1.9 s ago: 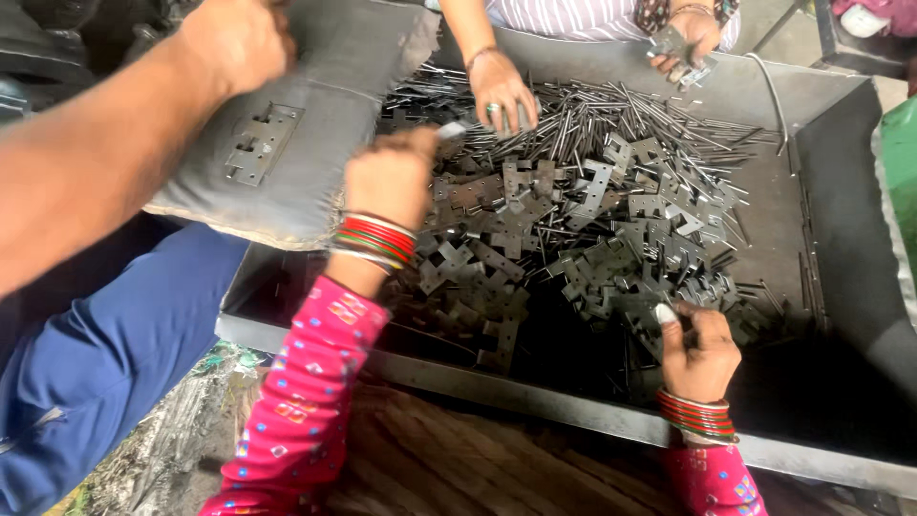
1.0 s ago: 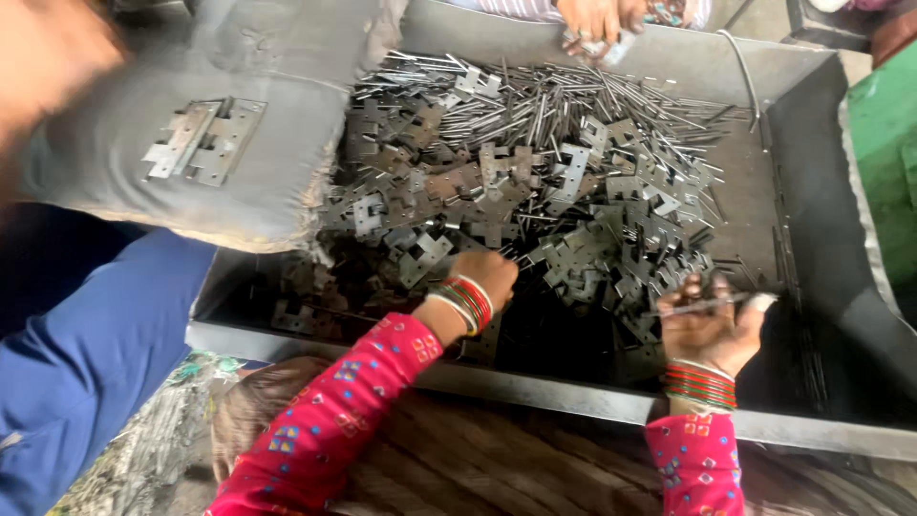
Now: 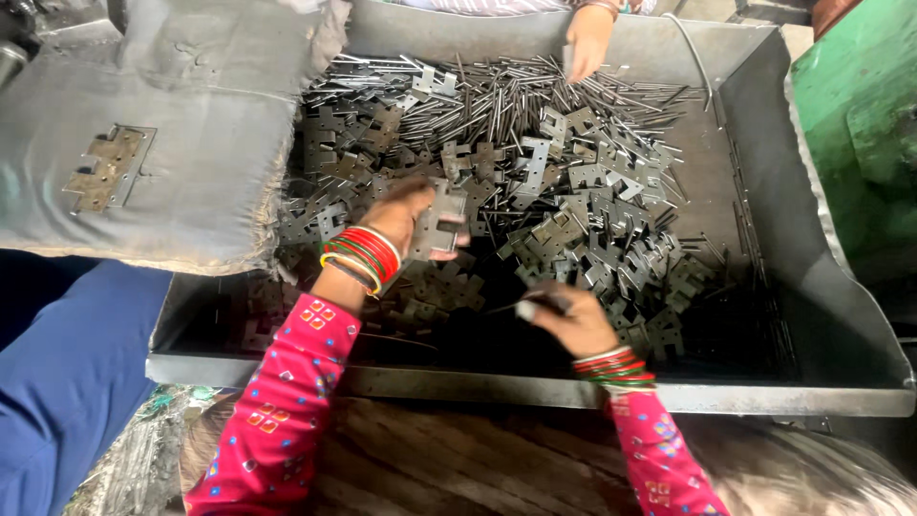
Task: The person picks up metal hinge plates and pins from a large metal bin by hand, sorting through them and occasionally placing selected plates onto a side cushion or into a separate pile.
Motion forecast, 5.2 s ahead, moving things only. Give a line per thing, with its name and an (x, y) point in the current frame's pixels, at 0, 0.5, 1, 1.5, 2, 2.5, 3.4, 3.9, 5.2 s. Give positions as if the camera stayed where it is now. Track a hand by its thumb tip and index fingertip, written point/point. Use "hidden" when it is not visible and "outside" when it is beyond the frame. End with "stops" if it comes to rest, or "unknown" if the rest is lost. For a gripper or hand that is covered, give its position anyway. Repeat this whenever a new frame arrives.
steel hinge plate: (441, 222) (536, 292) (353, 142) (185, 155) (185, 155) (185, 155) hidden hidden hidden
steel hinge plate: hidden hidden hidden hidden hidden hidden (459, 240) (451, 209) (520, 256)
left hand: (425, 182)/(444, 186) (535, 304)/(517, 280) (364, 156)/(363, 151) (372, 162)/(363, 150) (417, 250)/(409, 240) (439, 270)/(430, 245) (457, 231)/(456, 223) (449, 193)/(456, 194) (523, 288)/(514, 244)
right hand: (522, 319)/(530, 303) (556, 272)/(526, 275) (500, 327)/(499, 295) (481, 341)/(478, 319) (531, 277)/(542, 263) (519, 261)/(508, 241) (601, 201)/(586, 207) (526, 256)/(522, 236) (537, 236)/(518, 244)

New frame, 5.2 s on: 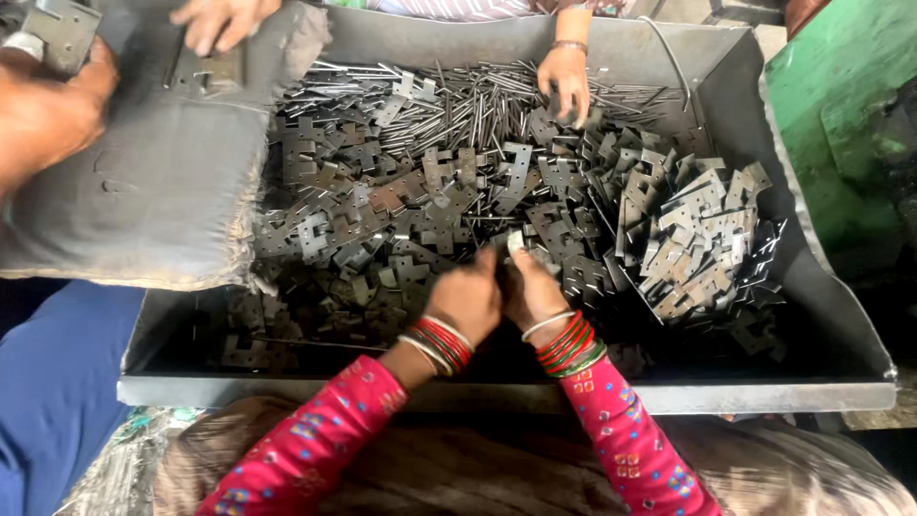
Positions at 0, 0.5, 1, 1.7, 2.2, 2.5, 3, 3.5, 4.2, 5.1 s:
steel hinge plate: (500, 261) (168, 125) (147, 167) (147, 167) (147, 167) (147, 167) (147, 167) hidden hidden hidden
steel hinge plate: hidden (556, 226) (622, 213) (434, 244) (438, 214) (491, 263) (95, 151) (80, 176) stops
dark steel hinge plate: hidden hidden hidden hidden (568, 272) (531, 261) hidden hidden hidden hidden
steel hinge plate: hidden hidden hidden hidden hidden hidden hidden hidden (621, 234) (434, 214)
left hand: (505, 292)/(495, 249) (153, 150)/(149, 127) (444, 304)/(457, 286) (428, 236)/(422, 223) (438, 204)/(445, 193) (493, 282)/(488, 245) (91, 173)/(95, 157) (447, 262)/(443, 261) (474, 295)/(466, 281) (437, 210)/(434, 200)
right hand: (518, 239)/(500, 248) (554, 266)/(564, 236) (635, 253)/(624, 228) (468, 315)/(463, 308) (578, 237)/(564, 237) (520, 258)/(501, 256) (555, 283)/(576, 261) (570, 261)/(583, 251) (658, 239)/(660, 232) (470, 242)/(481, 225)

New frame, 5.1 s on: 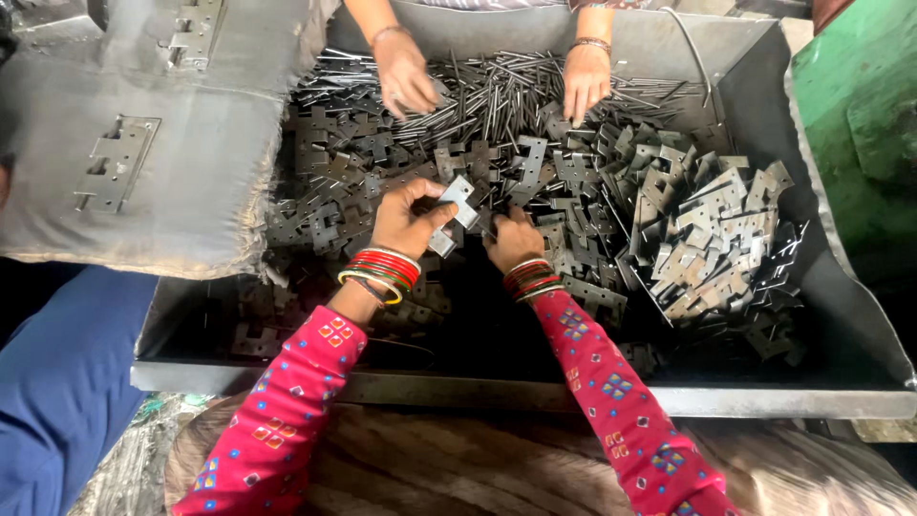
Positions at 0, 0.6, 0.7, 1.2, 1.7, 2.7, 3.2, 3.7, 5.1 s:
steel hinge plate: (451, 212) (429, 186) (435, 196) (435, 176) (105, 142) (78, 171) (78, 171) hidden hidden
steel hinge plate: hidden hidden hidden hidden hidden (456, 226) (454, 173) (439, 198) (478, 187)
left hand: (454, 208)/(450, 197) (419, 178)/(419, 170) (423, 181)/(427, 176) (413, 198)/(417, 171) (88, 140)/(65, 124) (443, 213)/(439, 206) (430, 184)/(410, 145) (421, 193)/(429, 177) (455, 224)/(458, 193)
right hand: (485, 240)/(496, 223) (563, 197)/(556, 198) (576, 205)/(560, 203) (512, 245)/(527, 225) (551, 253)/(552, 225) (473, 281)/(476, 265) (468, 310)/(463, 293) (473, 307)/(473, 291) (571, 272)/(589, 252)

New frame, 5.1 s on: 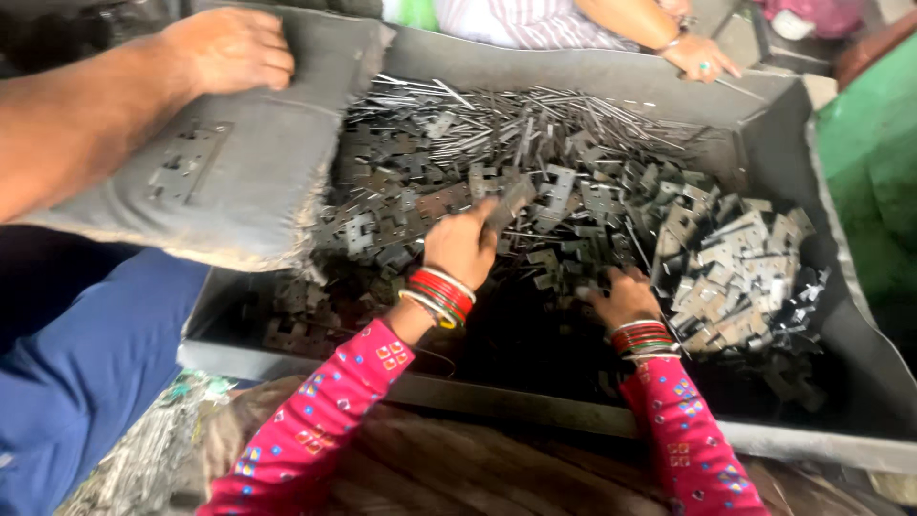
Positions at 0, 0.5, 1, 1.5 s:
steel hinge plate: (509, 204) (253, 145) (243, 166) (243, 166)
steel hinge plate: hidden hidden (667, 271) (482, 264)
left hand: (485, 235)/(491, 206) (257, 153)/(239, 131) (469, 305)/(471, 304) (471, 254)/(473, 249)
right hand: (590, 293)/(609, 275) (597, 293)/(607, 273) (703, 258)/(664, 261) (491, 356)/(501, 337)

